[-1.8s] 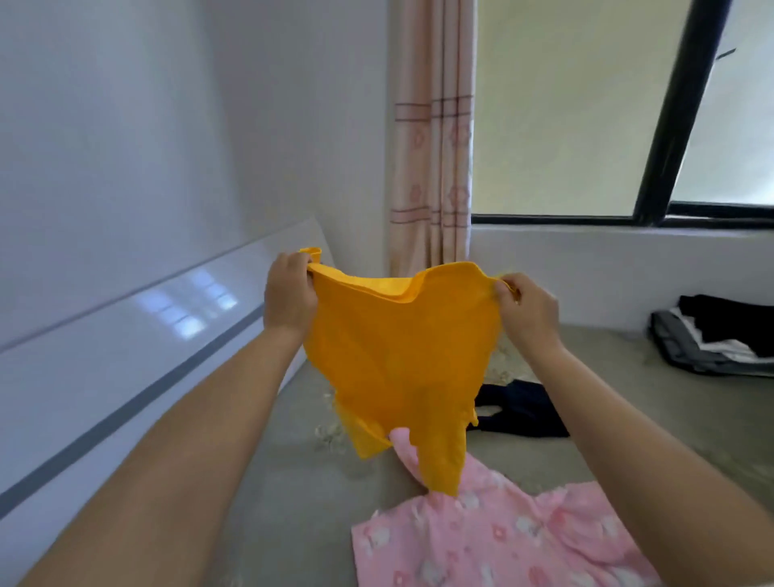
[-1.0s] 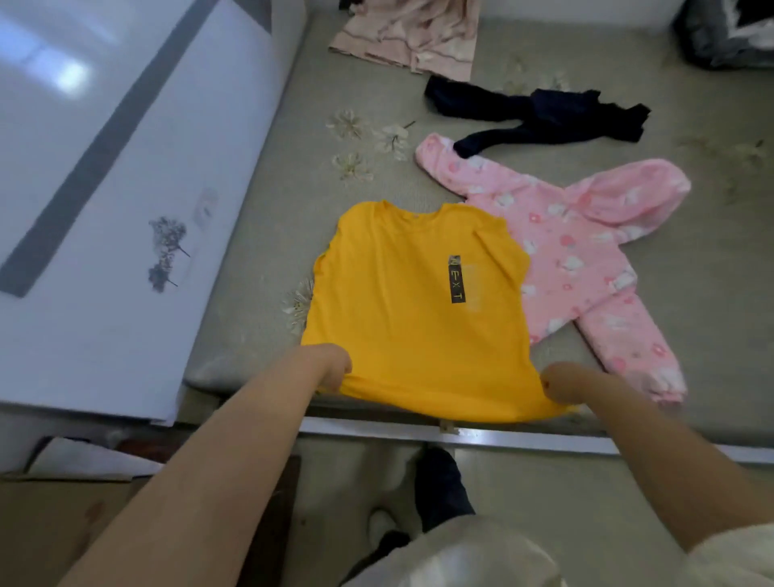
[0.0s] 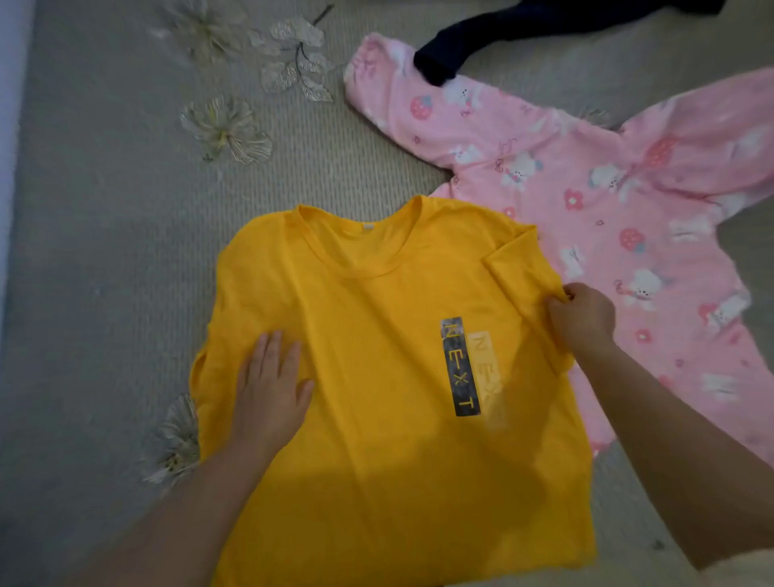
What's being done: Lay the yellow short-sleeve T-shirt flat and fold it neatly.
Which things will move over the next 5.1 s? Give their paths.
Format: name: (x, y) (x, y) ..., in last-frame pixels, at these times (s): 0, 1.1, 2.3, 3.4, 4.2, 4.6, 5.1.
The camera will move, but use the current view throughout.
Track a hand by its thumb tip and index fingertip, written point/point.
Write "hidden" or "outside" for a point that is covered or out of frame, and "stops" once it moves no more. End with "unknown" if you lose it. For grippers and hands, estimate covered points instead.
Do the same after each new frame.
yellow short-sleeve T-shirt: (393, 405) (342, 387) (370, 396) (393, 378) (387, 371) (387, 363) (388, 389)
left hand: (310, 376)/(292, 335) (182, 343)/(195, 341) (273, 394)/(258, 365) (269, 249)/(247, 236) (219, 230)/(220, 232) (260, 231)/(263, 222) (225, 229)/(216, 206)
right hand: (553, 296)/(560, 295) (246, 289)/(228, 257) (428, 347)/(429, 321) (447, 218)/(454, 204) (302, 276)/(313, 274) (345, 263)/(355, 265) (342, 258)/(342, 247)

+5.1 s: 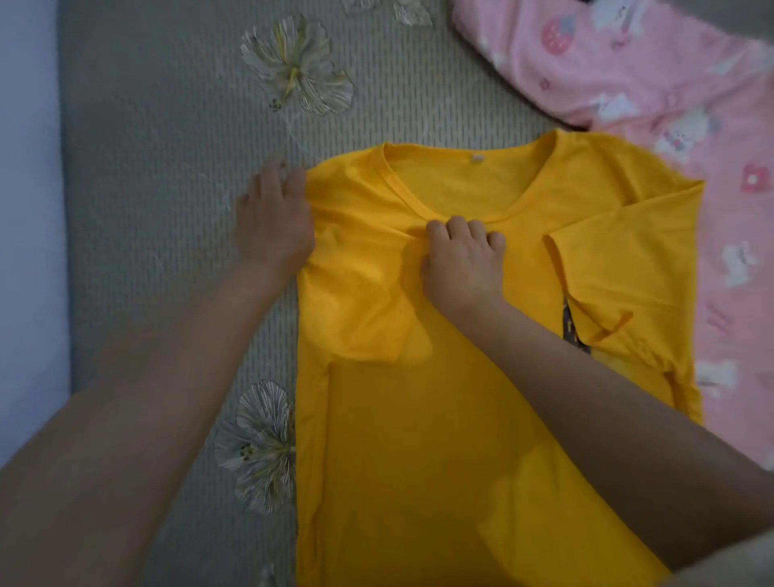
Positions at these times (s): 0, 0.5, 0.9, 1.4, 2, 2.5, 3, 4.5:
yellow short-sleeve T-shirt: (484, 405) (491, 380) (496, 435) (498, 489) (511, 513) (534, 499) (551, 563) (581, 551)
left hand: (299, 199)/(287, 169) (383, 576)/(356, 534) outside/(438, 574) outside outside outside outside (276, 576)/(281, 539)
right hand: (437, 243)/(435, 227) (657, 551)/(693, 517) outside outside outside outside outside outside

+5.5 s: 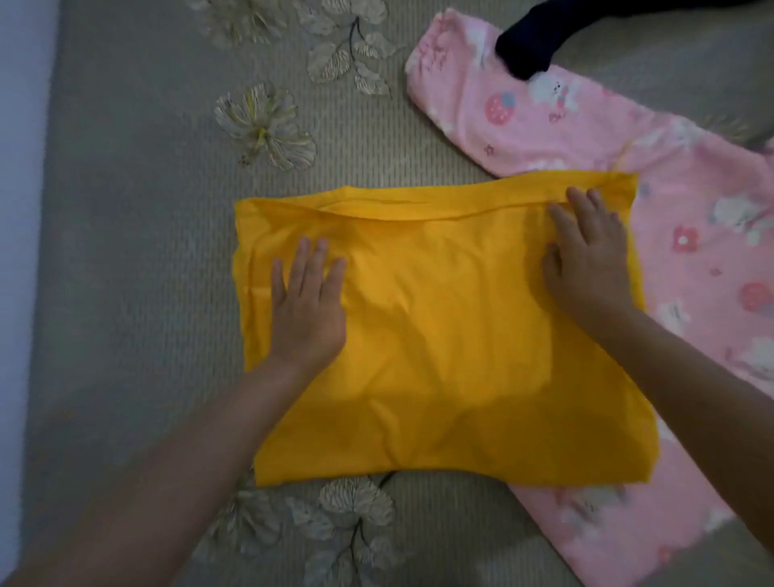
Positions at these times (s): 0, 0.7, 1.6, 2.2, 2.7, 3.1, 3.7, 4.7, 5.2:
yellow short-sleeve T-shirt: (445, 333) (450, 315) (438, 350) (325, 326) (334, 338) (335, 344) (333, 329) hidden hidden
left hand: (329, 296)/(330, 266) (459, 373)/(474, 353) (454, 206)/(455, 212) (226, 334)/(265, 298) (227, 408)/(264, 364) (246, 415)/(283, 385) (232, 353)/(267, 328) unknown
right hand: (550, 246)/(553, 214) (599, 439)/(612, 436) (486, 477)/(491, 480) (205, 528)/(263, 447) (316, 527)/(311, 475) (372, 550)/(357, 500) (271, 460)/(289, 457) unknown

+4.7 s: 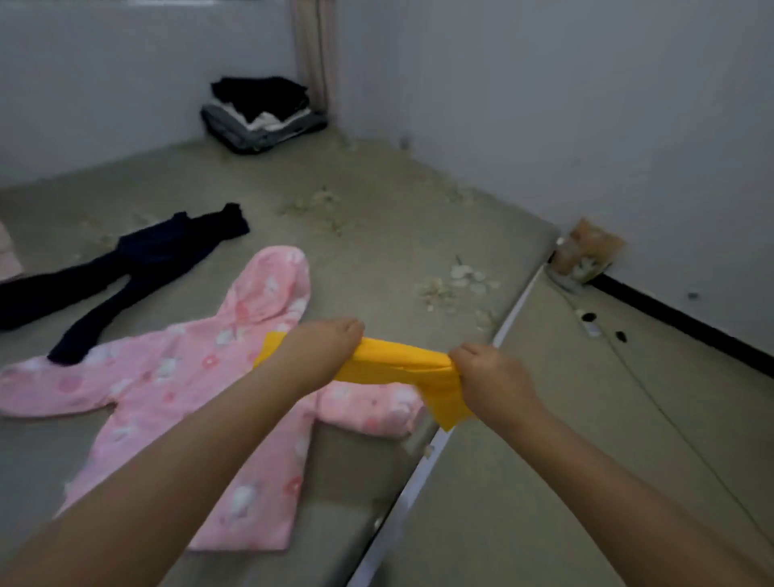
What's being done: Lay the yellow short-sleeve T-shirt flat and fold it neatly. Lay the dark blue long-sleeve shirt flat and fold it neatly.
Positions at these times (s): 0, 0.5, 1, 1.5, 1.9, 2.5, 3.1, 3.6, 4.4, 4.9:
yellow short-sleeve T-shirt: (393, 367) (736, 251) (765, 131) (699, 105) (619, 76) (528, 52) (452, 34) (369, 21) (262, 22) (269, 56)
left hand: (338, 341)/(359, 321) (762, 156)/outside outside (711, 52)/(723, 38) (622, 32)/(628, 21) (517, 29)/(514, 16) (427, 41)/(418, 28) (339, 41)/(329, 35) (247, 65)/(236, 65) (283, 100)/(271, 101)
right hand: (475, 372)/(459, 366) outside outside (765, 68)/(763, 51) (665, 34)/(662, 20) (541, 28)/(533, 16) (439, 39)/(429, 28) (357, 28)/(362, 28) (268, 54)/(256, 51) (287, 92)/(272, 90)

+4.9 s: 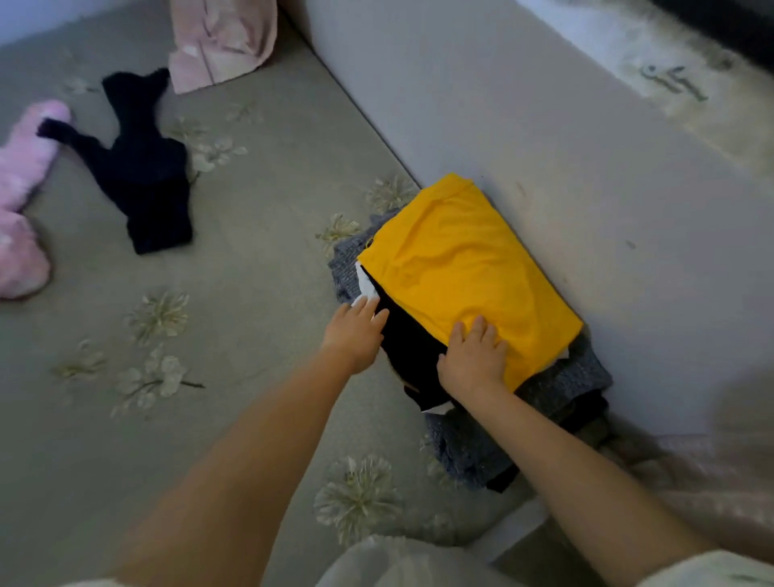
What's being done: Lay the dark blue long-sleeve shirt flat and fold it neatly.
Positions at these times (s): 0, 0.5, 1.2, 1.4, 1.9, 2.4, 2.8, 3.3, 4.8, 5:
left hand: (380, 328)/(385, 299) outside unknown
right hand: (438, 351)/(460, 314) (77, 460)/(89, 403) unknown

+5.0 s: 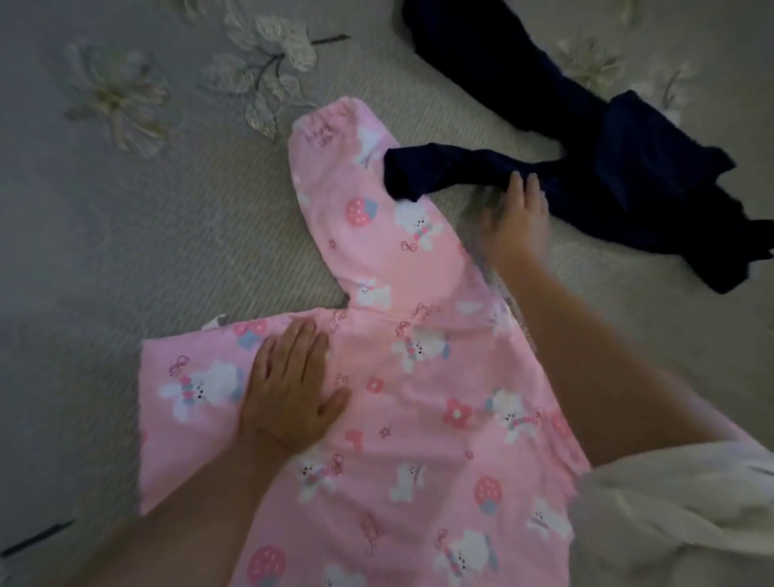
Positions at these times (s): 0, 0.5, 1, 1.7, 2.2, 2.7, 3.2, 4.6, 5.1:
dark blue long-sleeve shirt: (623, 157) (636, 203) outside outside outside hidden hidden outside hidden
left hand: (347, 369)/(309, 348) (353, 374)/(310, 350) outside outside outside/(553, 574) unknown
right hand: (493, 210)/(518, 174) (531, 315)/(524, 335) outside outside outside unknown

